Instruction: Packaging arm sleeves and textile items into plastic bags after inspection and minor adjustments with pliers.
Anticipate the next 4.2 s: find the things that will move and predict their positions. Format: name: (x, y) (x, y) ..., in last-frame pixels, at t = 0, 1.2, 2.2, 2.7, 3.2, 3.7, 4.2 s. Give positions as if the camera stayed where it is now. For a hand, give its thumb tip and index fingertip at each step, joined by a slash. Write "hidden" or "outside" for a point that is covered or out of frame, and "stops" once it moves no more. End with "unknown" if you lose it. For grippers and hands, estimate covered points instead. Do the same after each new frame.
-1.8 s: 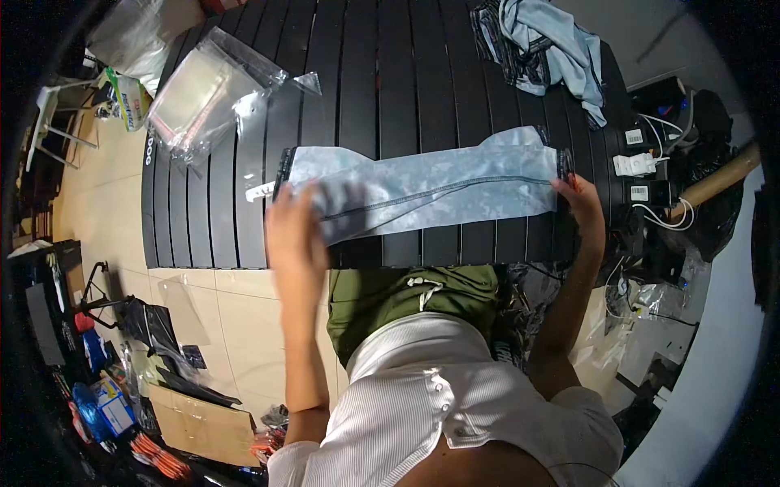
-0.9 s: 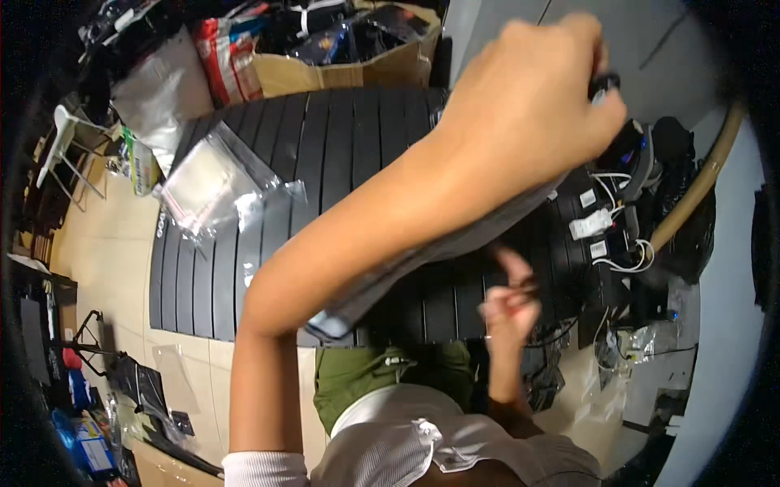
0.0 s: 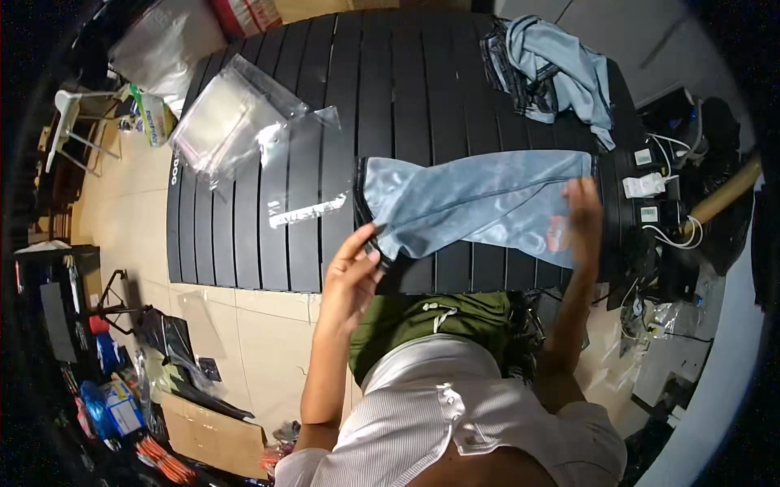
red-handled thread snips: hidden (431, 256) (583, 212) (628, 198) (439, 266) (437, 257) (439, 258)
left hand: (373, 254)/(370, 225) (411, 266)/(382, 220) (369, 248)/(366, 222) (378, 266)/(370, 226) (410, 275)/(400, 234) (415, 275)/(396, 230) (417, 276)/(373, 217)
right hand: (573, 182)/(568, 193) (423, 276)/(445, 264) (574, 211)/(594, 212) (614, 189)/(623, 201) (425, 277)/(449, 262) (422, 274)/(447, 270) (424, 276)/(448, 270)

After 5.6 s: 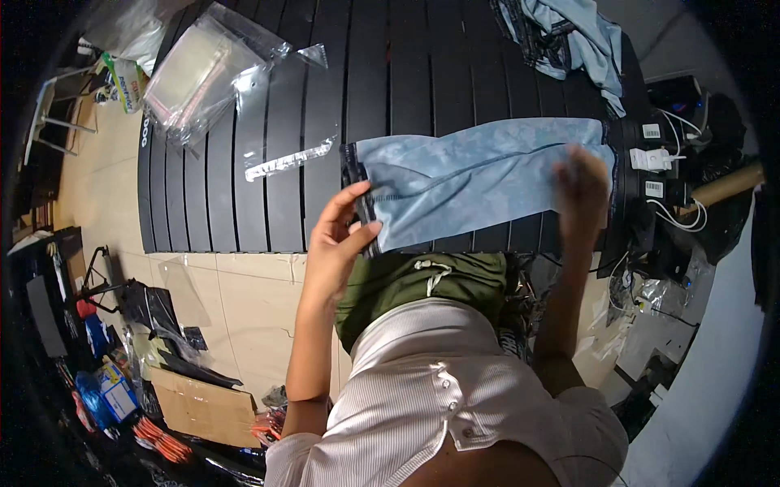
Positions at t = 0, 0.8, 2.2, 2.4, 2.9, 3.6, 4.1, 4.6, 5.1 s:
camouflage arm sleeve with light blue lining: (478, 183) (482, 176) (461, 171) (459, 169) (466, 174) (485, 138) (456, 128) (443, 137) (457, 149)
red-handled thread snips: hidden (669, 195) (425, 265) (451, 243) (619, 158) (639, 142) (617, 194) (622, 180) (612, 175)
left hand: (376, 221)/(363, 185) (333, 247)/(290, 172) (381, 260)/(365, 199) (377, 266)/(367, 208) (319, 190)/(314, 170) (310, 96)/(301, 94) (304, 205)/(304, 201) (299, 197)/(299, 207) (299, 188)/(299, 206)
right hand: (559, 172)/(562, 164) (656, 191)/(653, 198) (410, 275)/(431, 258) (441, 238)/(460, 237) (608, 151)/(596, 145) (634, 106)/(639, 119) (614, 181)/(607, 182) (602, 181)/(606, 186) (600, 171)/(611, 180)

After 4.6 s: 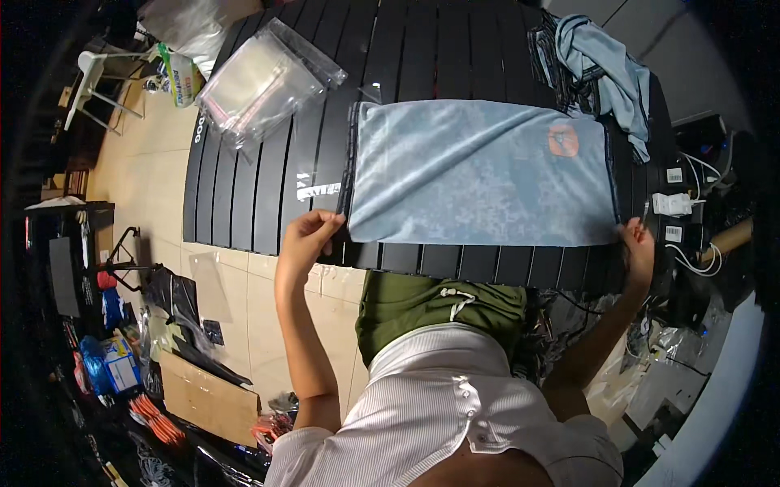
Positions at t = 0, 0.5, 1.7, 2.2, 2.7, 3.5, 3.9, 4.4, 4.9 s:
camouflage arm sleeve with light blue lining: (478, 174) (490, 186) (474, 178) (463, 159) (468, 113) (515, 131) (526, 148) (510, 208) (499, 156)
left hand: (343, 214)/(341, 223) (343, 205)/(340, 222) (573, 328)/(576, 318) (547, 227)/(529, 217) (420, 19)/(410, 31) (416, 132)/(401, 118) (394, 122)/(389, 93) (407, 163)/(396, 146) (309, 139)/(335, 144)
right hand: (623, 224)/(626, 229) (623, 214)/(633, 223) (518, 214)/(506, 204) (467, 77)/(448, 84) (547, 128)/(529, 119) (614, 195)/(602, 190) (621, 215)/(621, 214) (596, 209)/(594, 185) (649, 225)/(659, 190)

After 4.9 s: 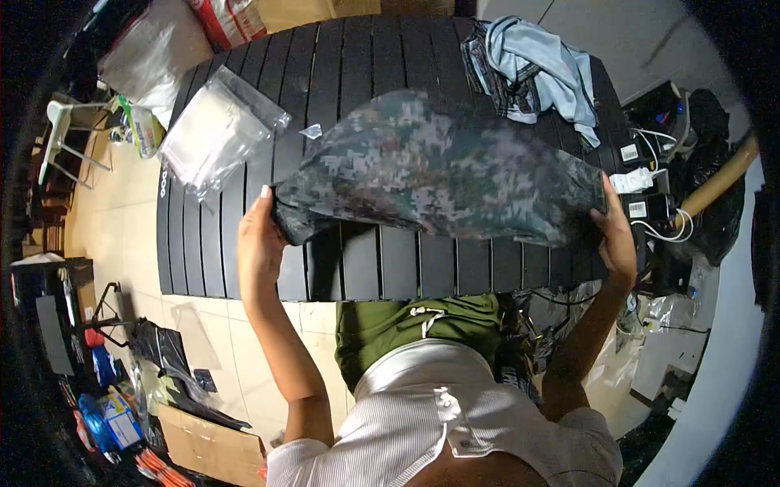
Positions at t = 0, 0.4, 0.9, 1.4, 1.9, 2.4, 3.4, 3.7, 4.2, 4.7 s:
camouflage arm sleeve with light blue lining: (436, 173) (440, 244) (434, 245) (435, 246) (442, 232) stops
red-handled thread snips: (591, 219) (590, 220) (590, 221) (602, 197) (421, 291) (417, 299) (422, 297) (421, 298) (441, 282) (419, 292)
left hand: (259, 186)/(284, 187) (297, 190)/(322, 197) (309, 220)/(323, 208) (347, 244)/(322, 201) (382, 265)/(374, 223) (394, 271)/(387, 225) stops
right hand: (606, 207)/(612, 170) (594, 201)/(587, 178) (600, 202)/(600, 197) (603, 203)/(608, 207) (427, 281)/(427, 285) (419, 287)/(417, 291) (424, 289)/(420, 289) (424, 289)/(420, 289) (446, 280)/(440, 277) (421, 285)/(422, 296)

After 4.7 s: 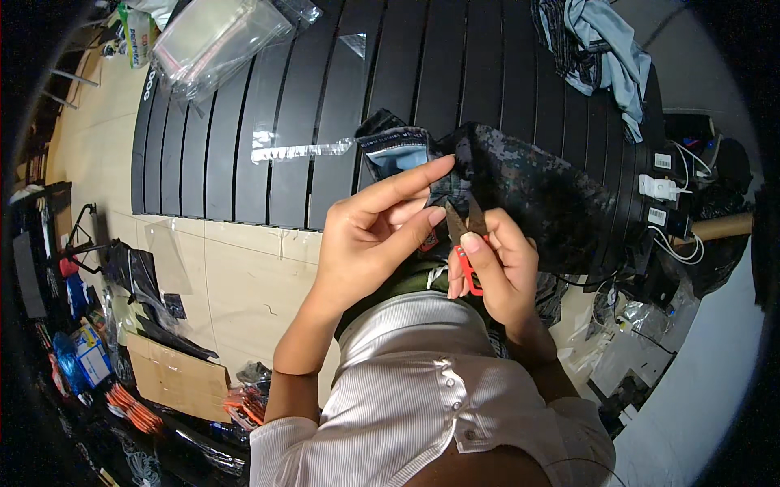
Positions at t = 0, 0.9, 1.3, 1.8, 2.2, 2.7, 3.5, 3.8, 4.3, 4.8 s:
camouflage arm sleeve with light blue lining: (502, 180) (506, 178) (506, 179) (519, 175) (518, 170) (506, 175) (501, 166) (509, 173) (508, 175) (500, 175)
red-handled thread snips: (468, 246) (467, 246) (470, 248) (474, 243) (475, 237) (505, 232) (494, 209) (468, 220) (463, 220) (478, 226)
left hand: (437, 218)/(440, 156) (439, 223)/(445, 161) (441, 225)/(444, 162) (441, 220)/(444, 161) (444, 221)/(449, 163) (433, 206)/(435, 155) (414, 176)/(424, 169) (424, 182)/(438, 175) (422, 181)/(438, 180) (388, 171)/(411, 170)
right hand: (464, 236)/(460, 249) (465, 236)/(460, 248) (467, 238)/(463, 252) (473, 231)/(465, 239) (474, 226)/(466, 222) (492, 241)/(488, 226) (476, 221)/(481, 210) (449, 228)/(472, 219) (443, 225)/(472, 223) (457, 230)/(476, 228)

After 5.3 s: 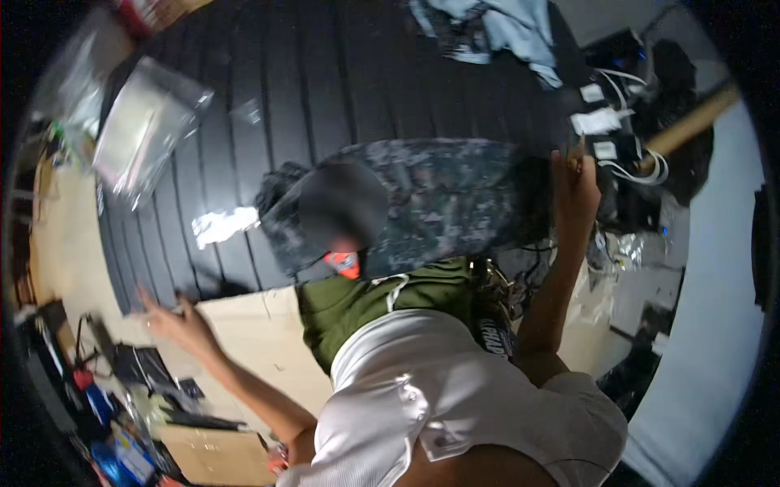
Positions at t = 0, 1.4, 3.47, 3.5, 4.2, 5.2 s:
camouflage arm sleeve with light blue lining: (408, 207) (429, 173) (361, 175) (372, 168) (380, 160) (377, 168)
red-handled thread snips: (574, 158) (604, 143) (524, 151) (522, 153) (560, 173) (501, 232)
left hand: (165, 287)/(148, 284) (172, 231)/(165, 206) (447, 126)/(441, 102) (479, 145)/(474, 119) (456, 192)/(464, 202) (447, 199)/(452, 197)
right hand: (562, 157)/(563, 170) (587, 147)/(591, 164) (511, 160)/(508, 155) (507, 162)/(501, 153) (576, 152)/(536, 142) (474, 242)/(503, 210)

